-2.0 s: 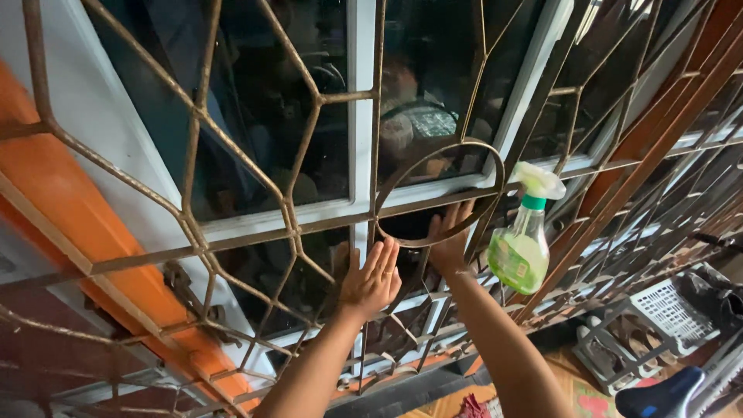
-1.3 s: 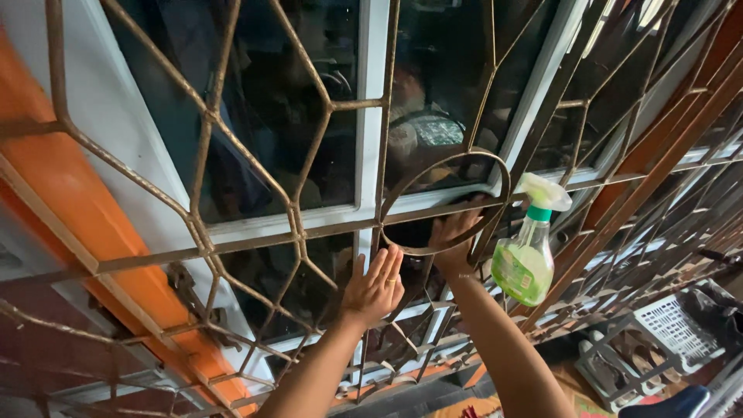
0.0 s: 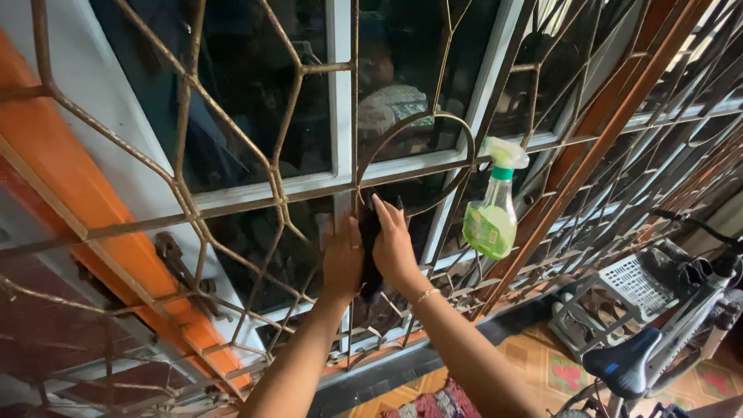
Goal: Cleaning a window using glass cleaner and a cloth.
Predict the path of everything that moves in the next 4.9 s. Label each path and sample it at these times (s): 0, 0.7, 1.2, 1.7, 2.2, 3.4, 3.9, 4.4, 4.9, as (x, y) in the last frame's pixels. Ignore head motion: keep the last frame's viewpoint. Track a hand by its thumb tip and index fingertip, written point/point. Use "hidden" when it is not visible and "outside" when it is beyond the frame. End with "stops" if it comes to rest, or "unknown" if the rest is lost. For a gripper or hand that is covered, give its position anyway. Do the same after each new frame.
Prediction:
black cleaning cloth: (371, 242) (372, 239) (410, 226) (408, 232) (409, 231) (408, 222) stops
left hand: (356, 238)/(353, 216) (359, 252)/(350, 215) (361, 259)/(343, 213) stops
right hand: (386, 231)/(375, 196) (383, 221)/(375, 195) (415, 223)/(400, 197) (411, 223)/(398, 198) (409, 224)/(398, 199) (406, 214)/(399, 201) stops

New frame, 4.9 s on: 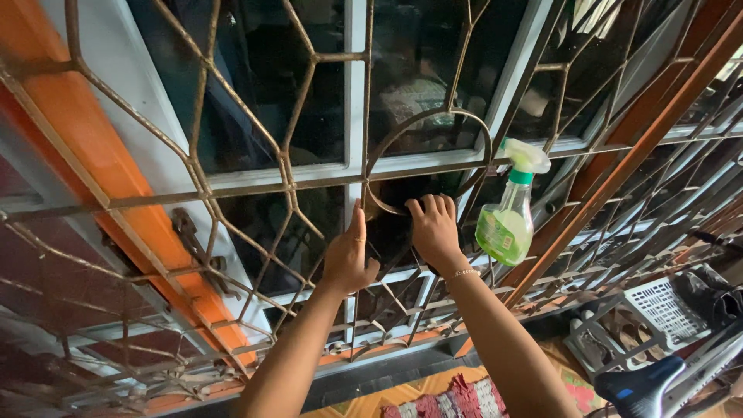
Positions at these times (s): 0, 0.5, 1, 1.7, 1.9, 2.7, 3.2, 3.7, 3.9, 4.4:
black cleaning cloth: (416, 226) (406, 226) (404, 228) (368, 237) (392, 225) (402, 223) (481, 217) (381, 234) (415, 221) (430, 210)
left hand: (372, 257)/(355, 207) (371, 256)/(355, 205) (360, 252)/(353, 205) stops
right hand: (416, 216)/(410, 202) (410, 220)/(402, 201) (414, 223)/(394, 197) (377, 225)/(370, 184) (402, 224)/(389, 195) (406, 226)/(398, 198) (450, 207)/(441, 186) (394, 223)/(383, 192) (419, 220)/(402, 194) (429, 208)/(421, 197)

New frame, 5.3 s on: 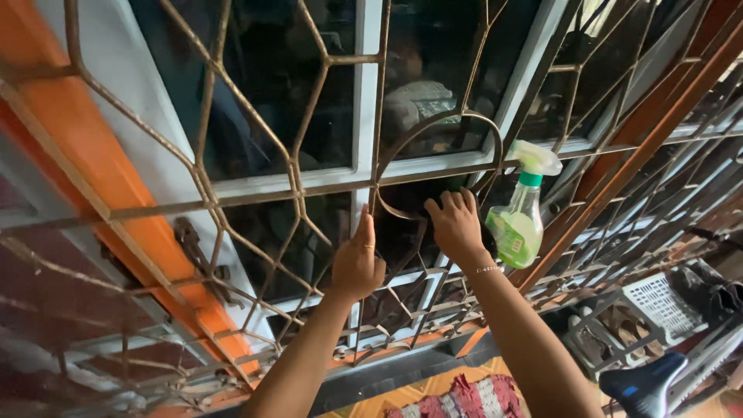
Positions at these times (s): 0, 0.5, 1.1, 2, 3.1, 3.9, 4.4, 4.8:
black cleaning cloth: (447, 215) (437, 212) (435, 221) (432, 214) (450, 220) (447, 211) (378, 239) (428, 225)
left hand: (375, 256)/(363, 212) (376, 234)/(365, 205) (374, 235)/(373, 209) (371, 231)/(368, 204) (370, 231)/(370, 204) (373, 248)/(365, 206) stops
right hand: (439, 214)/(428, 201) (428, 215)/(424, 203) (426, 233)/(426, 211) (427, 226)/(423, 208) (424, 221)/(424, 206) (450, 226)/(434, 196) (385, 231)/(380, 193) (430, 234)/(421, 201)

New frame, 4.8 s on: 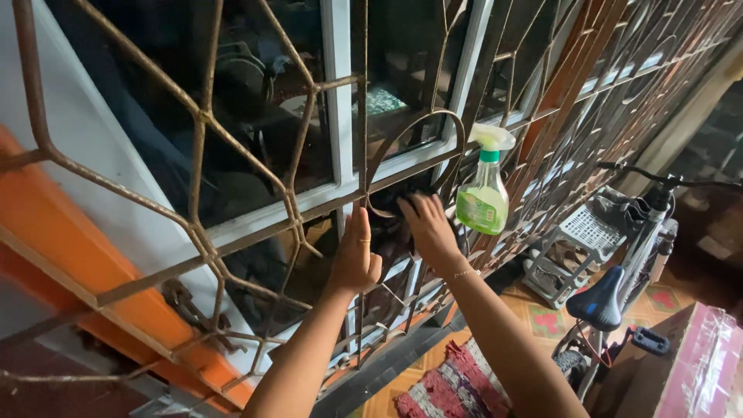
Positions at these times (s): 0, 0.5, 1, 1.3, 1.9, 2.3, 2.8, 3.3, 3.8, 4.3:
black cleaning cloth: (413, 216) (384, 254) (371, 227) (369, 227) (374, 227) (372, 234) (385, 248) (385, 265) (385, 270) (398, 253)
left hand: (370, 251)/(362, 208) (367, 256)/(357, 219) (368, 262)/(363, 219) (367, 262)/(361, 220) (367, 268)/(361, 224) (362, 275)/(365, 240) (336, 298)/(337, 254) (325, 307)/(331, 266) (345, 309)/(350, 272) (380, 279)/(380, 242)
right hand: (417, 223)/(402, 196) (386, 265)/(395, 238) (366, 224)/(362, 207) (356, 233)/(364, 206) (360, 215)/(372, 178) (368, 228)/(378, 195) (396, 229)/(387, 209) (391, 236)/(380, 225) (390, 241)/(378, 226) (408, 242)/(414, 224)

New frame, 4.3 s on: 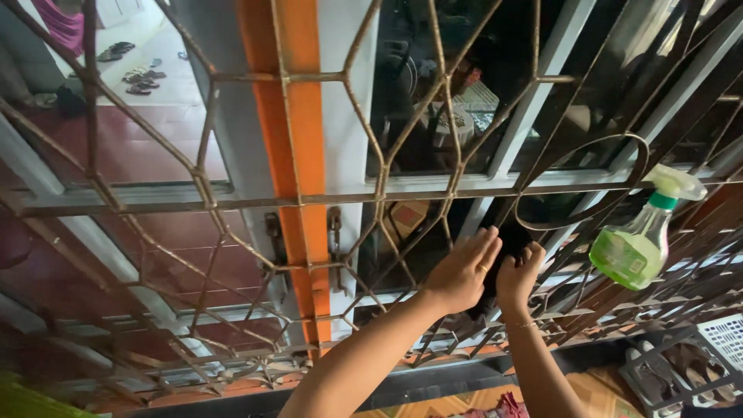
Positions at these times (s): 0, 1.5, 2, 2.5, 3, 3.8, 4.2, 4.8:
black cleaning cloth: (499, 262) (487, 235) (489, 241) (489, 239) (534, 280) (524, 221) (513, 222) (513, 224)
left hand: (480, 273)/(496, 238) (472, 272)/(485, 233) (466, 264)/(482, 234) (468, 267)/(482, 234) (489, 257)/(487, 223) (493, 250)/(492, 219) stops
right hand: (513, 256)/(526, 242) (496, 222)/(506, 195) (498, 226)/(502, 195) (488, 225)/(503, 197) (553, 277)/(554, 260) (524, 211)/(555, 190) (517, 218)/(535, 195) (514, 221)/(531, 196)

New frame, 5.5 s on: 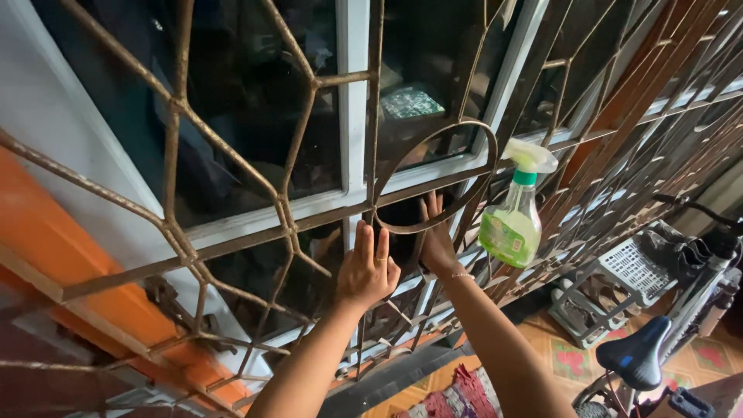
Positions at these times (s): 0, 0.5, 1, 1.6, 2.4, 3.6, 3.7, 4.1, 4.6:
black cleaning cloth: (412, 223) (412, 223) (417, 222) (420, 218) (420, 218) (429, 247) (435, 266) (424, 285) (380, 256)
left hand: (390, 258)/(382, 230) (387, 259)/(380, 228) (387, 258)/(381, 230) (389, 258)/(382, 229) (389, 257)/(383, 228) (389, 259)/(383, 230) (389, 259)/(384, 229) (382, 281)/(370, 249) (371, 301)/(369, 265)
right hand: (417, 224)/(423, 197) (415, 220)/(443, 194) (426, 224)/(439, 194) (430, 207)/(443, 184) (431, 213)/(438, 182) (433, 243)/(415, 220) (441, 247)/(430, 214) (427, 286)/(430, 265) (379, 252)/(385, 219)

